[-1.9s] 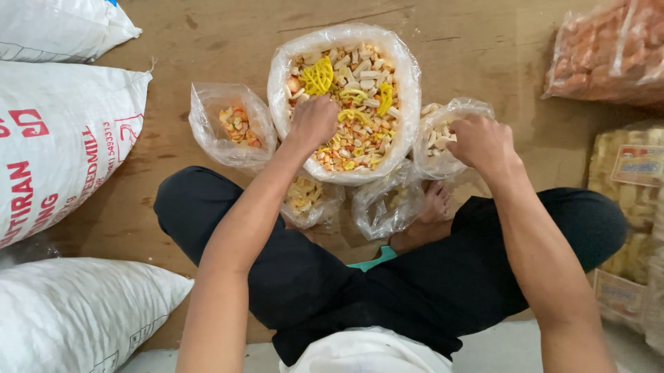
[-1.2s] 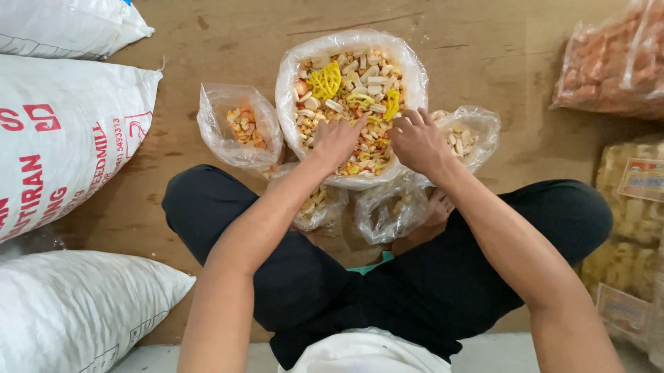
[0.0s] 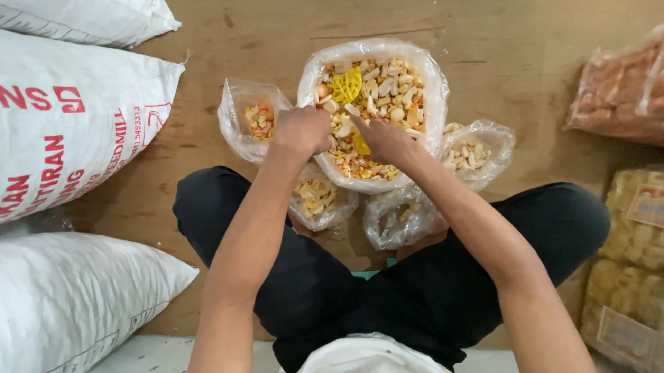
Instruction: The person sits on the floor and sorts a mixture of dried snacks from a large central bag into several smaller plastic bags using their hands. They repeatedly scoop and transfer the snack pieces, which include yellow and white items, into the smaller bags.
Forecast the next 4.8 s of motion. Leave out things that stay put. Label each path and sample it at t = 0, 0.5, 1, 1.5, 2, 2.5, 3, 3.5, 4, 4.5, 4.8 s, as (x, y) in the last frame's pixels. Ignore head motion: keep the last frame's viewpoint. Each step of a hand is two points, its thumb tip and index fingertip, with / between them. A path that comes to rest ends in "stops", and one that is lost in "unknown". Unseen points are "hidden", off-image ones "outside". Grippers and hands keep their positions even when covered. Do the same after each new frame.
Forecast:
left hand: (330, 143)/(322, 130) (346, 143)/(338, 126) (326, 139)/(324, 123) (375, 131)/(373, 130) (312, 188)/(311, 186) (336, 152)/(334, 145) (348, 143)/(347, 143) (313, 173)/(313, 178) (325, 179)/(322, 175) (333, 143)/(334, 136) (349, 143)/(349, 132)
right hand: (375, 154)/(354, 120) (410, 117)/(411, 117) (407, 119)/(400, 107) (381, 141)/(378, 107) (404, 133)/(403, 124) (382, 133)/(383, 128) (362, 141)/(357, 137) (403, 108)/(395, 106) (395, 138)/(391, 132) (364, 140)/(366, 126) (352, 149)/(356, 129)

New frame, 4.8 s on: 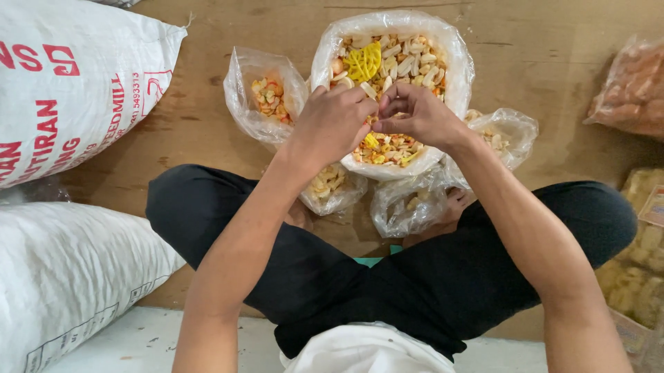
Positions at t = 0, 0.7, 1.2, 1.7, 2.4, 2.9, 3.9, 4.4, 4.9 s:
left hand: (368, 127)/(370, 115) (323, 178)/(327, 159) (327, 159)/(326, 145) (375, 123)/(375, 102) (385, 120)/(394, 99) (365, 147)/(366, 144) (342, 157)/(340, 144) (335, 153)/(332, 141) (371, 213)/(370, 210)
right hand: (374, 134)/(379, 112) (395, 130)/(389, 120) (402, 131)/(392, 120) (381, 120)/(383, 92) (391, 103)/(392, 84) (407, 89)/(408, 82) (411, 100)/(403, 82) (424, 102)/(423, 96) (411, 197)/(410, 189)

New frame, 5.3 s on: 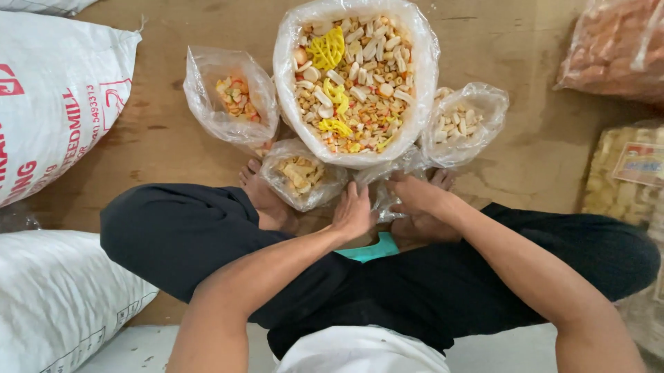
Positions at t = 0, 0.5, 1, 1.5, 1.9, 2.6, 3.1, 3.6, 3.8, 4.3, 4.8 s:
left hand: (377, 213)/(366, 184) (370, 208)/(354, 177) (386, 208)/(373, 203) (316, 136)/(310, 127) (313, 125)/(315, 124) (353, 105)/(364, 94) (385, 87)/(382, 87) (388, 98)/(388, 82) (375, 104)/(376, 83) (369, 97)/(372, 77) (360, 89)/(366, 73)
right hand: (387, 209)/(383, 188) (406, 226)/(390, 182) (426, 195)/(417, 160) (410, 103)/(411, 90) (399, 101)/(399, 98) (427, 101)/(441, 89) (445, 101)/(448, 81) (460, 89)/(464, 84) (484, 110)/(479, 97) (453, 107)/(451, 95) (437, 104)/(435, 93)

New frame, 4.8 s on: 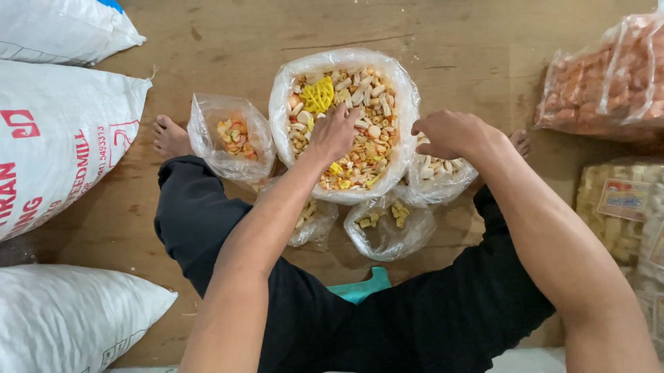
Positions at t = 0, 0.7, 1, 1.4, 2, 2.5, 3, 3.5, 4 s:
white stick-shaped snack piece: hidden hidden (369, 111) (385, 134) hidden hidden hidden hidden hidden
left hand: (350, 133)/(355, 120) (357, 137)/(363, 132) (386, 138)/(380, 120) (386, 141)/(376, 120) (370, 148)/(359, 122) (385, 177)/(371, 148) (333, 213)/(330, 182) (322, 201)/(322, 198) (328, 189)/(332, 196)
right hand: (418, 149)/(417, 138) (406, 152)/(402, 140) (388, 140)/(377, 120) (388, 144)/(384, 136) (432, 149)/(429, 124) (427, 167)/(416, 153) (391, 133)/(379, 112) (364, 115)/(379, 80) (348, 156)/(338, 138)

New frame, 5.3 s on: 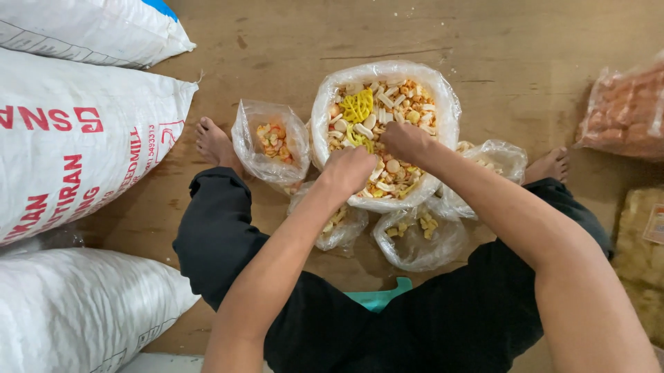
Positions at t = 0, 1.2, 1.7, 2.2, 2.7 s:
small pale yellow snack chunk: hidden (423, 166) (430, 225) hidden hidden
left hand: (356, 174)/(361, 174) (424, 174)/(416, 169) (387, 179)/(384, 175) (381, 171)/(383, 167) (406, 227)/(409, 222)
right hand: (387, 152)/(390, 147) (425, 185)/(422, 152) (439, 239)/(427, 221) (421, 166)/(417, 160) (419, 152)/(416, 155)

